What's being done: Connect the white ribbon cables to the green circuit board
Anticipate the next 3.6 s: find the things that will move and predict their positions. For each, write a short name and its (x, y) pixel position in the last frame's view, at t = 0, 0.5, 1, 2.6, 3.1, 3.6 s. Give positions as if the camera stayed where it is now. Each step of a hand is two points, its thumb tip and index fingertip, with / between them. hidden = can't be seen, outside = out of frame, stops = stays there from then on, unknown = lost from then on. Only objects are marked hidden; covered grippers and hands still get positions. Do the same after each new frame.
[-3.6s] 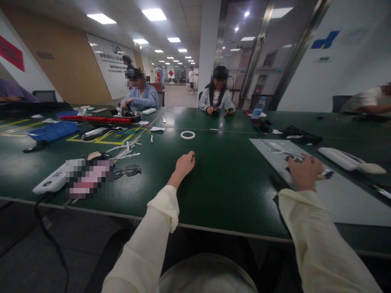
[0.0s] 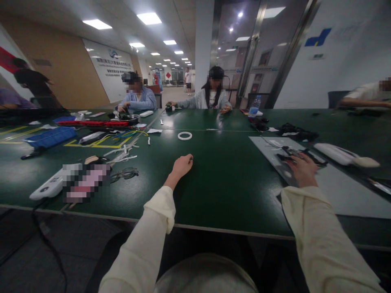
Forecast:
green circuit board with black bracket and wires: (286, 147) (272, 136) (219, 157) (204, 164) stops
white ribbon strip: hidden hidden (294, 168) (298, 167) (258, 146) (178, 164)
left hand: (192, 161)/(193, 159) (192, 161)/(193, 159) (188, 148)/(191, 150) (194, 160)/(194, 155) (194, 160)/(194, 155) (191, 164)/(194, 158)

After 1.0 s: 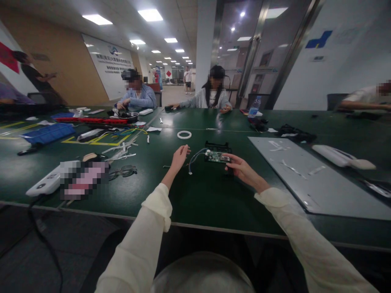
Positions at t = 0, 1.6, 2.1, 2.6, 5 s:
green circuit board with black bracket and wires: (218, 156) (203, 164) stops
white ribbon strip: (293, 169) (296, 168) (258, 146) (177, 162) (171, 167)
white ribbon strip: (316, 170) (316, 170) (316, 170) (316, 170) (175, 162)
left hand: (188, 147)/(191, 149) (194, 160)/(193, 155) (193, 159)/(193, 154) (191, 163)/(194, 157) (191, 161)/(193, 157)
right hand: (228, 165)/(224, 155) (298, 172)/(298, 172) (259, 150)/(259, 148) (183, 166)/(177, 162) (181, 163)/(180, 160)

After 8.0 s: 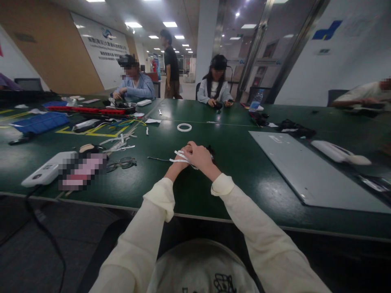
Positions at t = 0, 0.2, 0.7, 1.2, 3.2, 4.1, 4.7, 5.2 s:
green circuit board with black bracket and wires: (209, 153) (209, 153) (205, 157) (206, 158) hidden (217, 163) stops
flat grey display panel: (309, 168) (309, 168) (309, 168) (309, 169) (233, 167) (215, 168) (214, 167) (210, 165)
white ribbon strip: (178, 160) (177, 159) (178, 160) (180, 161) hidden (191, 166) stops
white ribbon strip: (181, 155) (183, 156) (185, 159) (188, 162) hidden (198, 167) stops
white ribbon strip: (183, 152) (183, 151) (189, 155) (193, 160) hidden (202, 163) stops
left hand: (194, 154)/(198, 152) (194, 153)/(196, 149) (198, 155)/(199, 149) (202, 166)/(203, 154) unknown
right hand: (184, 151)/(189, 145) (187, 151)/(188, 146) (218, 147)/(216, 144) (262, 155)/(267, 151) (224, 186)/(221, 192) (218, 198)/(216, 203) (217, 196)/(209, 198) (215, 193)/(205, 192)

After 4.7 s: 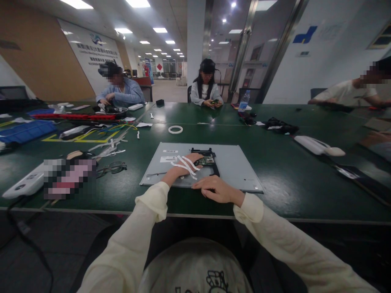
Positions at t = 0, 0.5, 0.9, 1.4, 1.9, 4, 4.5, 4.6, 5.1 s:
white ribbon strip: (180, 166) (180, 165) (179, 165) (179, 164) (172, 162) (173, 157) (194, 153) stops
white ribbon strip: (187, 165) (186, 165) (186, 164) (185, 164) (178, 158) (174, 152) (195, 149) (197, 150) (198, 152)
white ribbon strip: (191, 163) (191, 162) (190, 162) (190, 162) (182, 154) (210, 148) (210, 152) stops
left hand: (201, 166)/(204, 157) (201, 166)/(203, 157) (200, 165)/(204, 157) (199, 164)/(203, 155) (185, 149)/(189, 140) (180, 148)/(182, 142) (201, 150)/(202, 148) (203, 152)/(203, 151) (203, 154)/(204, 153)
right hand: (203, 193)/(196, 196) (201, 190)/(192, 190) (200, 190)/(192, 191) (199, 188)/(198, 195) (199, 146)/(198, 156) (213, 151)/(212, 152) (216, 155)/(215, 158) (215, 155)/(215, 158) (215, 157)/(216, 161)

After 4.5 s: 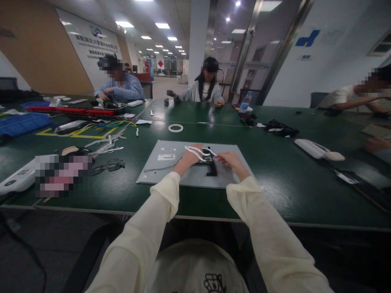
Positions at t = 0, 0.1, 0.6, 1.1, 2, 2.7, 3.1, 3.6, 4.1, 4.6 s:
right hand: (217, 155)/(216, 158) (216, 155)/(216, 159) (216, 158)/(217, 162) (215, 158)/(217, 161) (215, 157)/(214, 158) (215, 155)/(213, 155) (213, 156)/(213, 158) (213, 147)/(210, 153) (206, 152)/(205, 156) (210, 149)/(207, 154)

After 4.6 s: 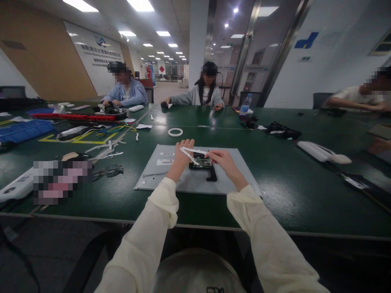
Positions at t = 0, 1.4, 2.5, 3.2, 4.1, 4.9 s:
white ribbon strip: (189, 156) (190, 163) (199, 173) (200, 174) (197, 173) (196, 173)
white ribbon strip: (195, 151) (213, 164) (214, 171) (214, 171) (217, 167) (219, 164)
left hand: (192, 148)/(193, 143) (211, 163)/(207, 173) (210, 171)/(204, 174) (209, 172)/(203, 174) (207, 167)/(204, 172) (210, 165)/(206, 172)
right hand: (208, 154)/(206, 159) (218, 162)/(222, 170) (218, 169)/(222, 174) (218, 169)/(223, 174) (219, 166)/(224, 170) (220, 161)/(223, 165)

